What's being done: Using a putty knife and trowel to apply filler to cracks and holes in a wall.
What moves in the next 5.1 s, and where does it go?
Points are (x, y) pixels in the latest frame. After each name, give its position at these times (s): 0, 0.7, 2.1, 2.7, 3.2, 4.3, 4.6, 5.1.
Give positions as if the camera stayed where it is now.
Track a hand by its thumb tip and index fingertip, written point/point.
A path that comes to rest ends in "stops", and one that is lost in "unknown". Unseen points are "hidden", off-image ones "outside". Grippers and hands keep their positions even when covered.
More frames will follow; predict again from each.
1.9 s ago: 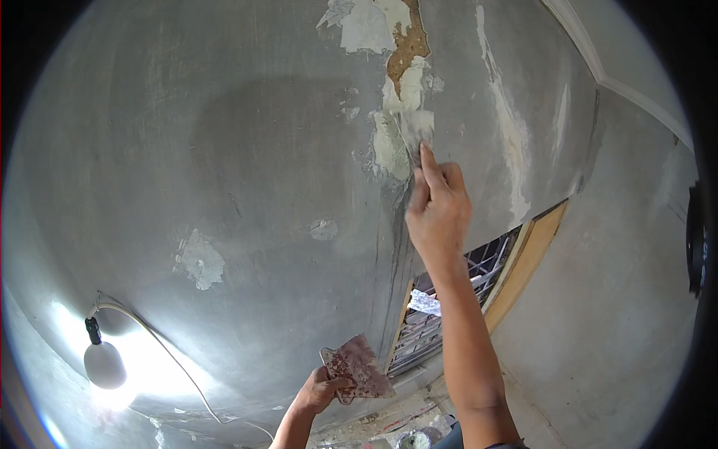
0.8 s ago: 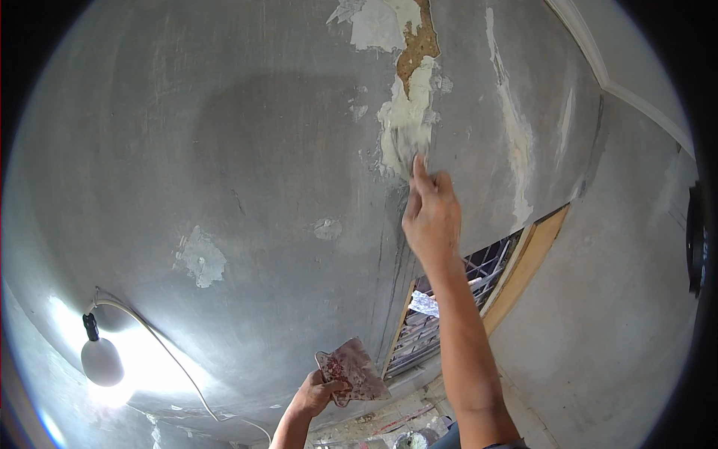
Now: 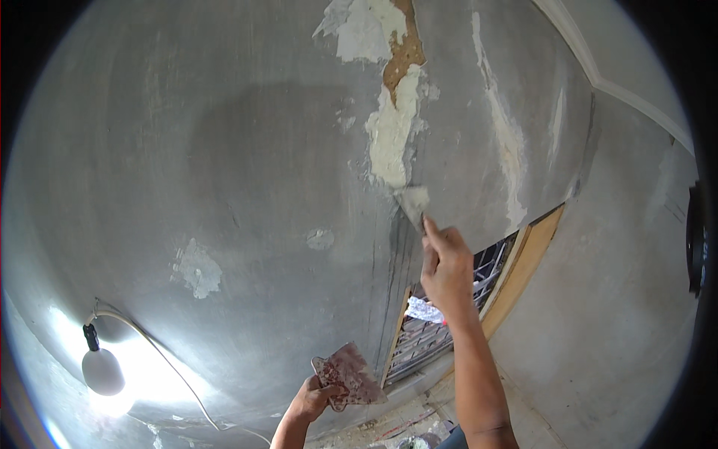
narrow putty knife with wooden handle: (420, 213) (429, 163) (449, 164) (416, 190) (394, 183) (388, 165) (417, 170) (414, 228)
right hand: (427, 242)/(426, 218) (435, 200)/(435, 169) (463, 199)/(451, 164) (417, 231)/(417, 195) (400, 222)/(402, 186) (408, 200)/(393, 166) (433, 211)/(425, 176) (423, 261)/(419, 231)

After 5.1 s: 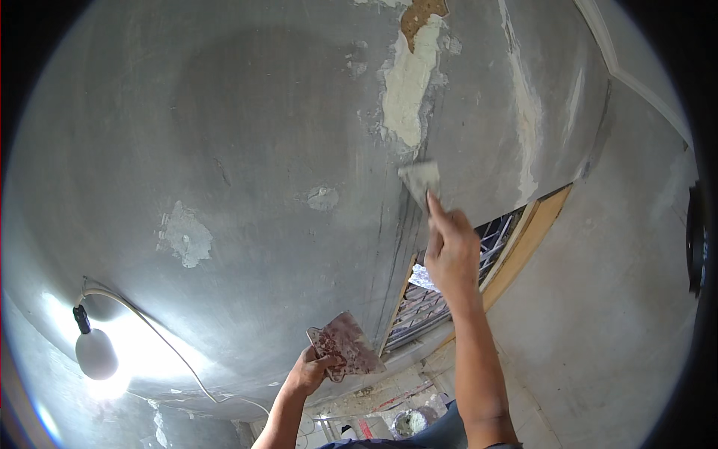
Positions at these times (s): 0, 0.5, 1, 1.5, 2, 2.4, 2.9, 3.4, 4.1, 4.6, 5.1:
narrow putty knife with wooden handle: (426, 191) (413, 240) (418, 310) (402, 343) (444, 333) (412, 350) (431, 353) (410, 355) (412, 341) (477, 181) (466, 24)
wide red-stained trowel: (346, 347) (345, 346) (367, 333) (369, 345) (365, 333) (376, 356) (350, 321) (366, 331) (362, 344) (346, 352) (344, 352)
left hand: (336, 359)/(341, 349) (337, 360)/(339, 343) (348, 339)/(358, 326) (350, 347)/(360, 337) (348, 336)/(354, 325) (360, 351)/(371, 340) (341, 336)/(343, 326) (356, 347)/(357, 337) (338, 358)/(361, 340) (336, 365)/(338, 351) (335, 365)/(335, 352)
right hand: (434, 228)/(432, 194) (420, 271)/(420, 242) (435, 322)/(421, 305) (429, 350)/(407, 339) (455, 344)/(443, 338) (428, 345)/(431, 358) (442, 359)/(433, 354) (415, 370)/(419, 348) (426, 359)/(423, 334) (490, 209)/(489, 182) (480, 64)/(470, 27)

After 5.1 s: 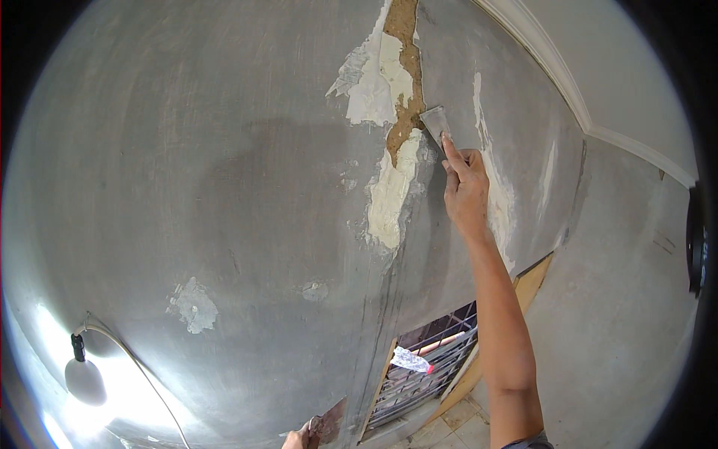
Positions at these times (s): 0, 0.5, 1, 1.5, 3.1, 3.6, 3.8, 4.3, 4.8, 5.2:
narrow putty knife with wooden handle: (441, 132) (451, 175) (449, 166) (453, 162) outside outside outside outside outside outside
wide red-stained trowel: (328, 424) (326, 418) (324, 420) (325, 423) outside outside outside outside outside outside
left hand: (318, 436)/(318, 425) (317, 429)/(318, 417) (315, 433)/(314, 423) (315, 434)/(314, 425) outside outside outside outside outside outside
right hand: (451, 169)/(444, 137) (463, 210)/(453, 177) (462, 200)/(450, 170) (461, 197)/(454, 166) outside outside outside outside outside (415, 396)/(414, 402)

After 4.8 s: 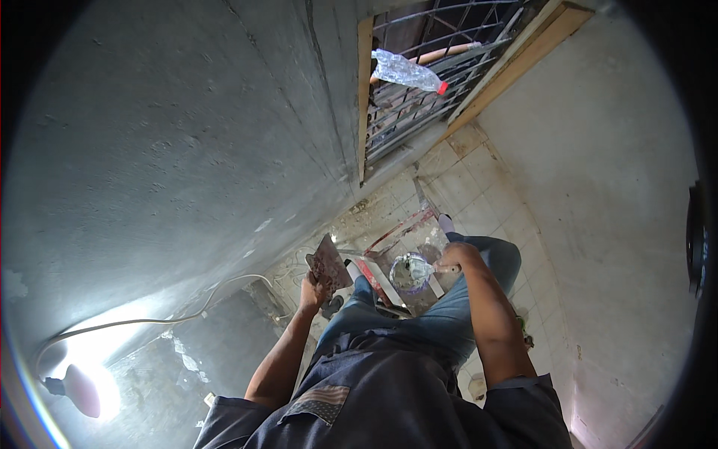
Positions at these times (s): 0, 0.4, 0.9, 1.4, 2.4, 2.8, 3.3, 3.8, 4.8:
wide red-stained trowel: (329, 265) (316, 266) (306, 269) (308, 261) (315, 264) (314, 262) (317, 260) (317, 258) (310, 256)
clear plastic bottle with red cap: (407, 72) (407, 72) (422, 64) (439, 210) (421, 303) (420, 304) (421, 304) (421, 302) (443, 213)
left hand: (326, 272)/(328, 272) (313, 271)/(315, 269) (299, 279)/(303, 275) (306, 269)/(308, 262) (311, 273)/(311, 268) (311, 269)/(312, 266) (313, 269)/(314, 266) (312, 266)/(314, 264) (303, 265)/(305, 261)
right hand: (437, 267)/(449, 259) (428, 127)/(426, 134) (448, 70)/(441, 72) (457, 164)/(440, 172) (402, 283)/(425, 279) (400, 283)/(424, 280) (400, 283)/(419, 281) (401, 279)/(423, 282) (460, 183)/(449, 190)

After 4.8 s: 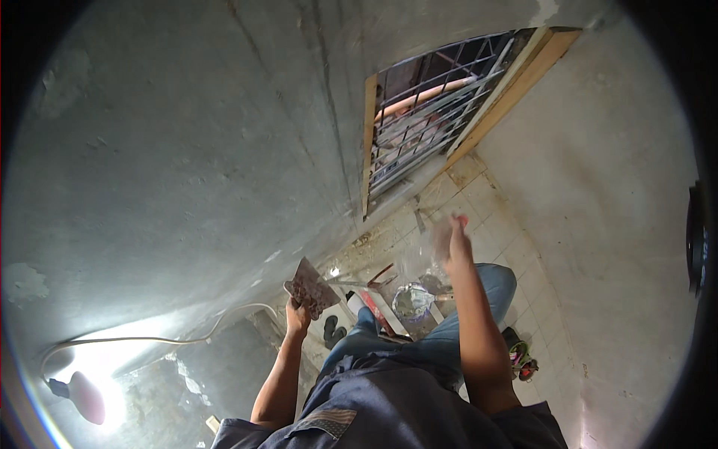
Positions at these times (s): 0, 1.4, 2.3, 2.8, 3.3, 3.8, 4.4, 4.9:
narrow putty knife with wooden handle: (436, 297) (436, 297) (425, 300) (429, 298) (424, 296) (421, 300) (421, 303) (415, 315)
wide red-stained trowel: (311, 288) (332, 287) (376, 285) (351, 294) (379, 298) (398, 291) stops
clear plastic bottle with red cap: (435, 245) (402, 113) (402, 113) hidden hidden hidden hidden hidden
left hand: (305, 298)/(306, 294) (323, 295)/(328, 294) (367, 296)/(364, 295) (346, 302)/(349, 303) (373, 309)/(368, 301) (396, 305)/(389, 303) (394, 306)/(382, 308) (394, 308)/(384, 310)
right hand: (450, 216)/(441, 223) (439, 141)/(432, 153) (436, 305)/(438, 303) (437, 302)/(436, 298) (435, 306)/(436, 308) (425, 316)/(426, 317) (426, 312)/(427, 312) (414, 334)/(417, 335)

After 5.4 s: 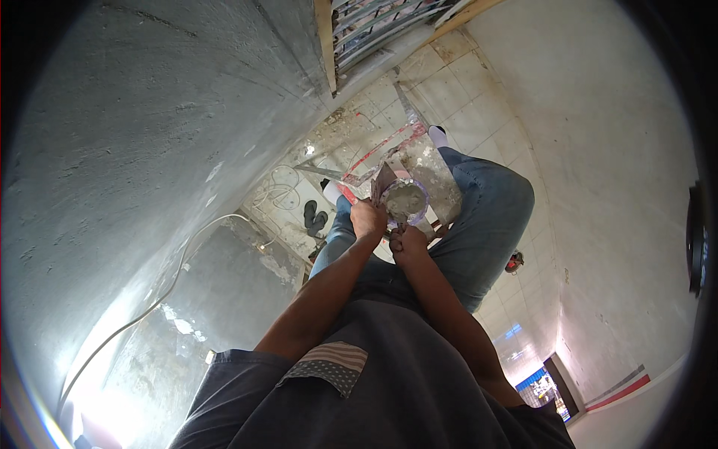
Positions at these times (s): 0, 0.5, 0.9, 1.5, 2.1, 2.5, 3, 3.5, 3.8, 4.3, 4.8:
narrow putty knife with wooden handle: (401, 221) (408, 209) (405, 211) (405, 212) (406, 222) (429, 153) hidden hidden hidden hidden hidden
wide red-stained trowel: (381, 184) (384, 184) (384, 183) (384, 181) (374, 189) (335, 148) (309, 139) (266, 143) (258, 143) (266, 145) (266, 151)
left hand: (384, 205)/(370, 209) (384, 205)/(376, 207) (383, 205)/(375, 208) (383, 204)/(376, 205) (375, 202)/(366, 203) (331, 175)/(327, 179) (295, 150)/(302, 147) (263, 168)/(280, 166) (259, 166)/(276, 159) (255, 160)/(271, 151) (255, 172)/(268, 161)
right hand: (400, 225)/(398, 225) (405, 215)/(407, 215) (405, 212)/(401, 209) (409, 219)/(406, 218) (408, 230)/(404, 228) (434, 194)/(427, 181) unknown

